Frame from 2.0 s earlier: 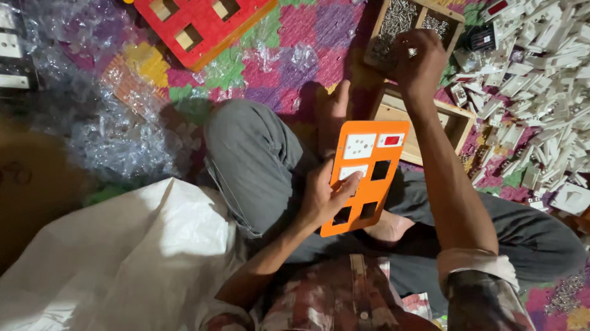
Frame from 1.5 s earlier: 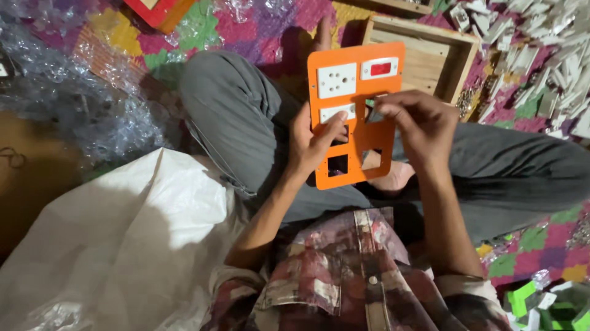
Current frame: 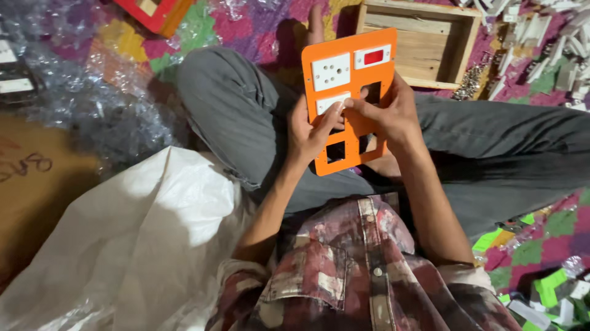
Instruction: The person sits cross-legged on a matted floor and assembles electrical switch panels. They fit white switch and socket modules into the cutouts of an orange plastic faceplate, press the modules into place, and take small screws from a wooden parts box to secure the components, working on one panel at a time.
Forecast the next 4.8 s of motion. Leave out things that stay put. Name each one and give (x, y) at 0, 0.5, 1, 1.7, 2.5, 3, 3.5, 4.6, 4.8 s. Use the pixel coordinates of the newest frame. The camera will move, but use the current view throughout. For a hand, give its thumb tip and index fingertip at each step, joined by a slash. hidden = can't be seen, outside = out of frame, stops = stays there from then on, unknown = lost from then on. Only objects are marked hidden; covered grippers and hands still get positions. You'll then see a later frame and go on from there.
orange switch faceplate: (349, 101) (380, 84) (420, 103) (415, 159) (301, 51) (327, 41) (325, 45) stops
left hand: (336, 108)/(331, 94) (362, 129)/(329, 86) (383, 174)/(396, 108) (366, 173)/(378, 163) (303, 108)/(304, 81) (307, 105)/(320, 73) (307, 102)/(319, 71) (307, 98)/(317, 63) (307, 100)/(319, 67)
right hand: (348, 101)/(361, 74) (421, 103)/(410, 97) (461, 129)/(450, 117) (450, 154)/(429, 145) outside unknown

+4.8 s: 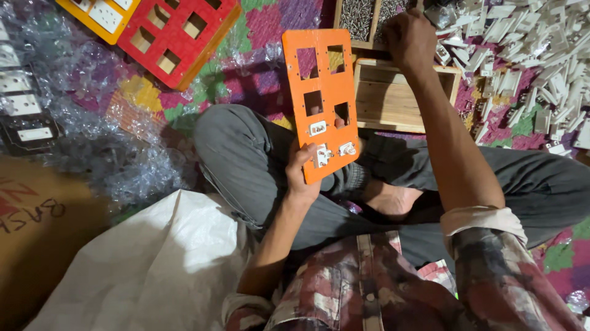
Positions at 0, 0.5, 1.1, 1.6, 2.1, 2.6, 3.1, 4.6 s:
left hand: (311, 149)/(321, 119) (307, 143)/(316, 121) (308, 143)/(311, 122) (305, 142)/(312, 124) (309, 142)/(315, 125) (297, 142)/(313, 125) stops
right hand: (387, 27)/(389, 24) (367, 98)/(371, 96) (333, 124)/(332, 117) (332, 124)/(332, 117) (332, 125)/(337, 120) (326, 144)/(327, 121) (331, 146)/(341, 133) (329, 150)/(333, 123)

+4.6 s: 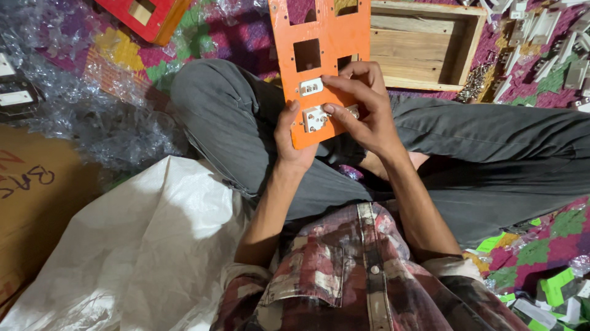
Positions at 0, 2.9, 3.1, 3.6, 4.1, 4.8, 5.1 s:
orange switch faceplate: (322, 55) (340, 74) (340, 75) (342, 74) (343, 73) (344, 76) (350, 76)
left hand: (291, 106)/(312, 85) (350, 118)/(345, 112) (351, 118)/(343, 113) (353, 114)/(341, 106) (353, 113)/(340, 102) (351, 117)/(341, 107) (356, 125)/(323, 92)

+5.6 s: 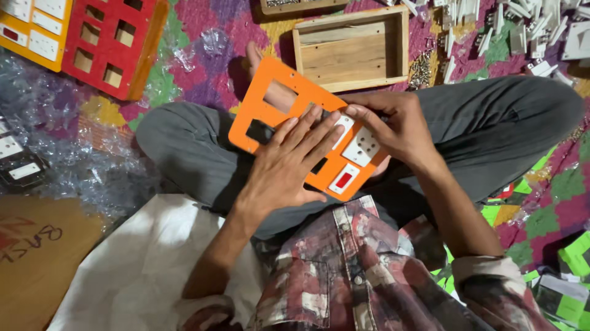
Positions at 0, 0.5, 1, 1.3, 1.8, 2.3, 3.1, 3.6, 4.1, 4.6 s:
orange switch faceplate: (309, 129) (315, 173) (265, 142) (261, 129) (252, 122) (255, 124) (265, 120) stops
left hand: (325, 196)/(337, 125) (314, 218)/(340, 144) (277, 206)/(257, 112) (241, 153)/(268, 110) (223, 136)/(271, 93) (222, 139)/(272, 92) (239, 141)/(276, 107) (239, 142)/(278, 107) (241, 146)/(281, 109) (233, 153)/(279, 110)
right hand: (351, 110)/(346, 100) (341, 141)/(335, 133) (350, 11)/(345, 16) outside unknown

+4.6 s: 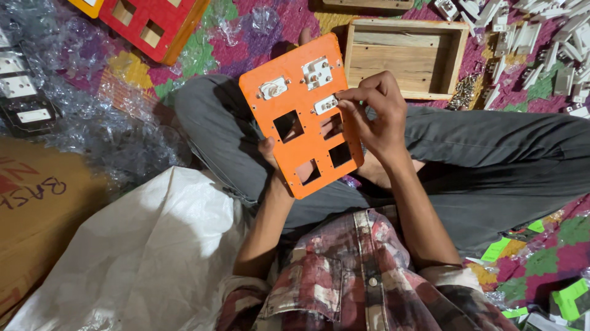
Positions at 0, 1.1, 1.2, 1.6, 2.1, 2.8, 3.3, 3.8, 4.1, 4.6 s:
orange switch faceplate: (303, 115) (299, 115) (300, 115) (299, 117) (302, 118) (303, 117) (309, 120) (336, 124) (364, 120) (392, 112)
left hand: (268, 139)/(318, 104) (260, 138)/(314, 109) (260, 138)/(315, 109) (261, 138)/(315, 110) (262, 136)/(316, 110) (262, 134)/(316, 109) (258, 137)/(319, 102) (319, 157)/(341, 114) (358, 157)/(332, 99) (338, 141)/(339, 102)
right hand: (339, 102)/(344, 92) (332, 122)/(347, 91) (335, 124)/(342, 98) (333, 121)/(342, 100) (331, 118)/(347, 112) (332, 118)/(347, 111) (345, 117)/(366, 101) (357, 135)/(367, 113) (366, 183)/(374, 139) (447, 118)/(445, 105)

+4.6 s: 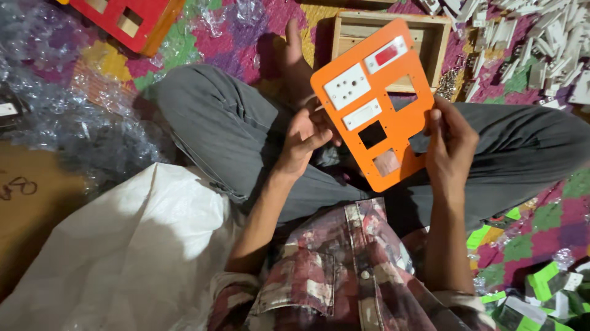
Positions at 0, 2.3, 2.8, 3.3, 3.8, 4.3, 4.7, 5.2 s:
orange switch faceplate: (380, 104) (323, 103) (320, 99) (333, 83) (340, 74) (338, 74) (332, 72) (337, 74)
white socket module: hidden hidden hidden hidden (351, 97) (350, 98) (346, 100) (344, 110)
left hand: (328, 133)/(327, 95) (319, 133)/(311, 113) (316, 128)/(308, 105) (329, 121)/(320, 103) (331, 116)/(322, 97) (332, 115)/(323, 101) (331, 113)/(321, 96) (330, 113)/(320, 93)

